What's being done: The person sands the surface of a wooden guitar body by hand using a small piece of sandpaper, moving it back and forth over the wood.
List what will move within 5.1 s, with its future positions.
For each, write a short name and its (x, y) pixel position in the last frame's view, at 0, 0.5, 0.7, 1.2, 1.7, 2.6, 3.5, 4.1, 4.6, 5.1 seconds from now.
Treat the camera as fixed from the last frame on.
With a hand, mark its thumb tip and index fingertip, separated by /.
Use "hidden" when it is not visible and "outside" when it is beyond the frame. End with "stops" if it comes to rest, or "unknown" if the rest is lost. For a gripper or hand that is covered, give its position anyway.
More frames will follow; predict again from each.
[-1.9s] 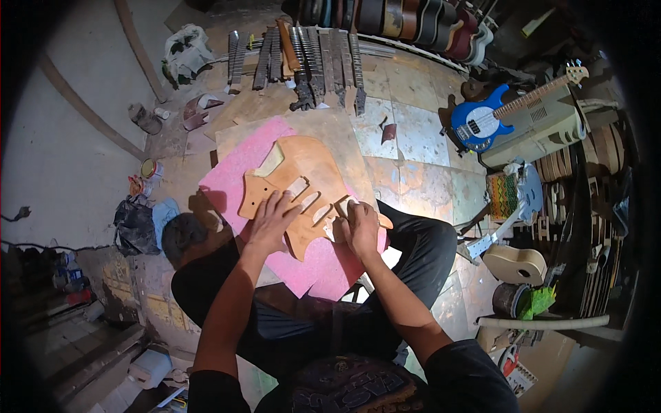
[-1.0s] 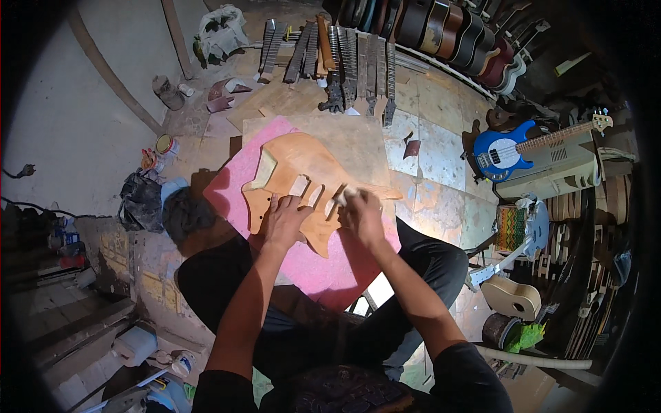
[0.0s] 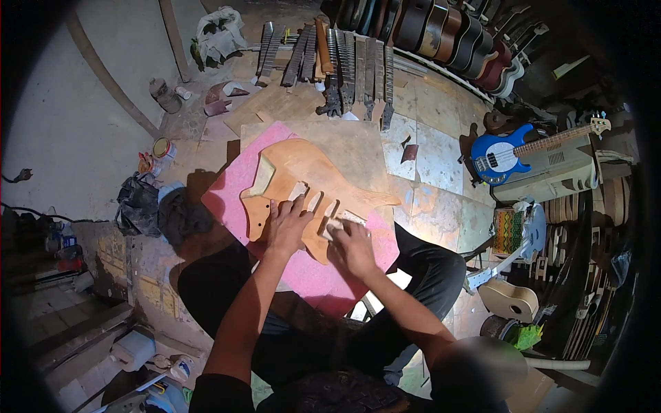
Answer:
wooden guitar body: (306, 194) (309, 193) (309, 194) (308, 195) (310, 193) (311, 193) (311, 195) (307, 196) (309, 196) (294, 179)
sandpaper block: (335, 226) (356, 200) (347, 214) (336, 229) (348, 206) (360, 186) (385, 197) (389, 199) (399, 203) (347, 233)
pink foam mat: (299, 216) (299, 216) (299, 216) (299, 216) (299, 216) (299, 216) (299, 216) (299, 216) (299, 216) (313, 214)
left hand: (301, 244)/(308, 218) (304, 243)/(313, 216) (302, 245)/(309, 218) (302, 244)/(309, 217) (303, 243)/(313, 217) (304, 241)/(313, 217) (301, 241)/(309, 216) (299, 240)/(310, 216) (300, 240)/(307, 215) (304, 231)/(296, 200)
right hand: (339, 237)/(336, 223) (351, 218)/(352, 204) (343, 232)/(343, 215) (339, 241)/(336, 224) (347, 222)/(347, 205) (356, 207)/(358, 190) (373, 209)/(380, 194) (380, 210)/(388, 195) (392, 208)/(405, 200) (340, 235)/(355, 227)

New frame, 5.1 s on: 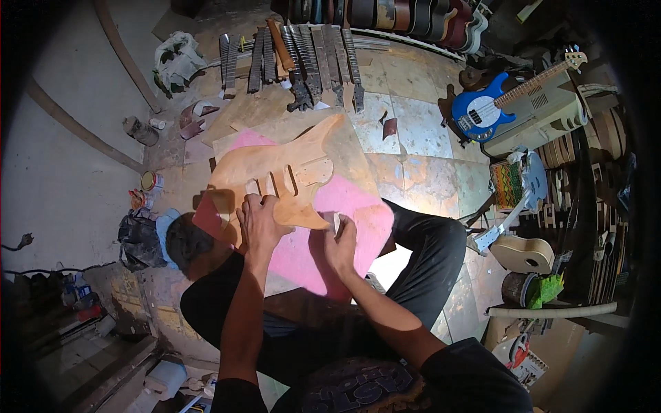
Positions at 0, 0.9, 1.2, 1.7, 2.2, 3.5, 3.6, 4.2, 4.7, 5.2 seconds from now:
wooden guitar body: (268, 183) (286, 208) (283, 210) (286, 207) (287, 207) (281, 211) (288, 207) (282, 210) (285, 209) (287, 207)
sandpaper block: (334, 222) (360, 154) (330, 177) (356, 152) (355, 159) (330, 180) (358, 150) (328, 183) (358, 155) (369, 152)
pink foam mat: (294, 212) (297, 195) (293, 190) stops
left hand: (289, 230)/(275, 203) (310, 251)/(299, 227) (312, 252)/(299, 229) (314, 250)/(299, 221) (314, 251)/(298, 215) stops
right hand: (327, 226)/(341, 215) (359, 165)/(364, 146) (336, 188)/(333, 171) (353, 168)/(352, 152) (342, 185)/(343, 168) (338, 186)/(337, 170) (352, 169)/(353, 153) (335, 194)/(333, 176) (354, 172)/(356, 154) (361, 167)/(365, 151)

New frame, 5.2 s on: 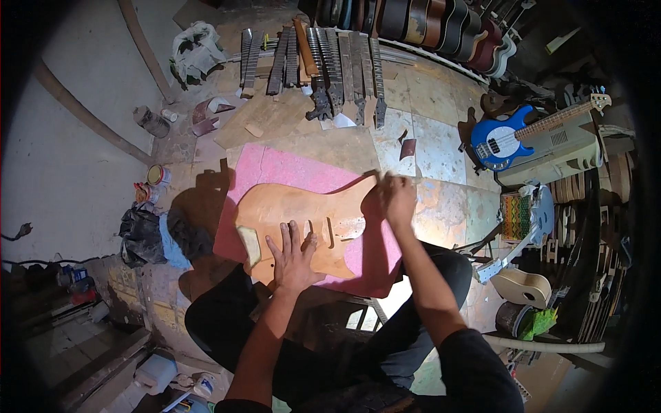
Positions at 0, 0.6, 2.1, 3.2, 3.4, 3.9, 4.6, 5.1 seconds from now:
sandpaper block: (387, 180) (342, 199) (332, 202) (328, 207) (380, 177) (374, 183) (387, 178) (362, 192)
right hand: (377, 194)/(383, 179) (349, 212)/(349, 194) (336, 215)/(337, 197) (337, 218)/(338, 199) (373, 192)/(377, 178) (363, 204)/(367, 188) (377, 193)/(381, 179) (366, 203)/(367, 187)

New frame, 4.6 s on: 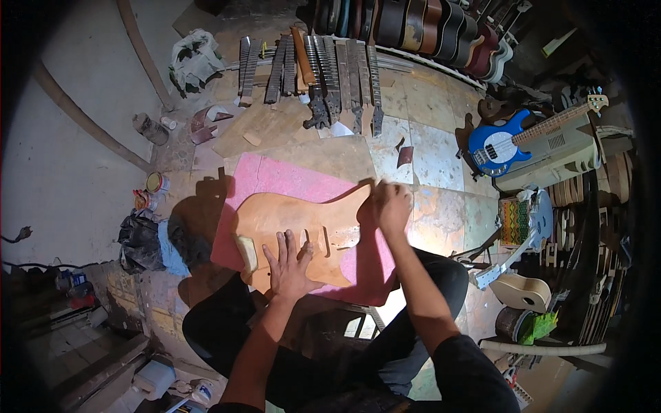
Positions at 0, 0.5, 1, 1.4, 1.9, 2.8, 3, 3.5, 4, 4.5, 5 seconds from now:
sandpaper block: (383, 187) (358, 201) (386, 184) (380, 186) (342, 211) (329, 215) (402, 175) (426, 195) (422, 193) (422, 194) (420, 203)
left hand: (323, 284)/(309, 242) (319, 286)/(305, 244) (322, 285)/(310, 244) (323, 285)/(311, 243) (323, 286)/(308, 244) (318, 286)/(302, 245) (324, 284)/(305, 241) (398, 220)/(365, 187) (376, 226)/(343, 199) (344, 205)/(340, 196) (356, 197)/(344, 190)
right hand: (373, 201)/(377, 187) (362, 211)/(363, 196) (378, 198)/(380, 184) (373, 199)/(377, 186) (340, 224)/(341, 207) (334, 226)/(335, 210) (391, 181)/(398, 170) (423, 200)/(431, 190) (421, 199)/(430, 187) (419, 200)/(428, 187) (427, 196)/(420, 184)

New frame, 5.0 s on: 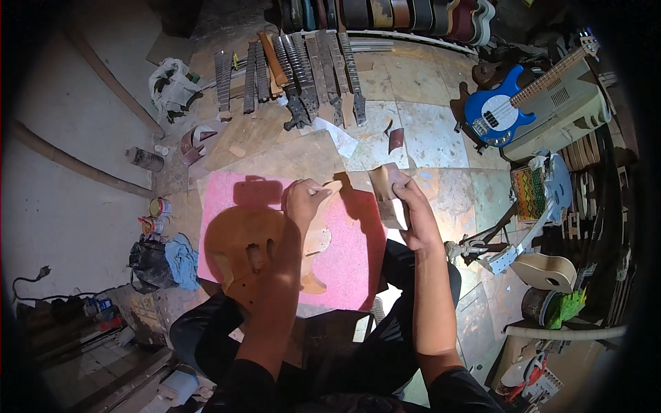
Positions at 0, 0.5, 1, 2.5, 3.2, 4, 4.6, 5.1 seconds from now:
wooden guitar body: (264, 248) (260, 249) (263, 247) (259, 243) (274, 232) (278, 227) (275, 228) (272, 229)
sandpaper block: (388, 194) (385, 196) (388, 195) (355, 186) (358, 202) (320, 273) (310, 249) (301, 210)
pink foam mat: (292, 240) (292, 240) (292, 240) (292, 240) (280, 236) (276, 239) (268, 240) (268, 240)
left hand: (328, 194)/(316, 189) (333, 190)/(316, 190) (319, 212)/(308, 200) (263, 221)/(244, 210) (250, 231)/(227, 231) (277, 222)/(252, 201) unknown
right hand: (394, 185)/(387, 172) (400, 184)/(385, 175) (398, 185)/(387, 176) (363, 188)/(359, 181) (357, 193)/(355, 190) (325, 287)/(319, 272) (312, 258)/(312, 244) (305, 223)/(307, 211)

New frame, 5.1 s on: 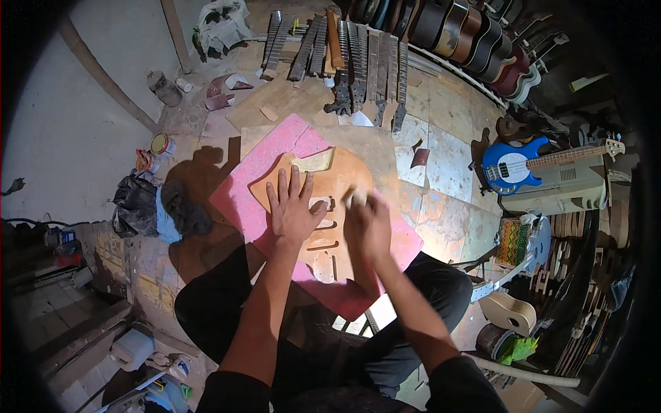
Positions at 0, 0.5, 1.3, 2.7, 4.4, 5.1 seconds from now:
sandpaper block: (358, 197) (345, 179) (345, 239) (338, 198) (342, 229) (348, 219)
left hand: (325, 203)/(311, 173) (317, 202)/(317, 174) (309, 204)/(312, 175) stops
right hand: (360, 211)/(362, 200) (344, 204)/(342, 186) (345, 250)/(341, 234) (341, 216)/(337, 201) (344, 237)/(340, 223) (346, 231)/(345, 216)

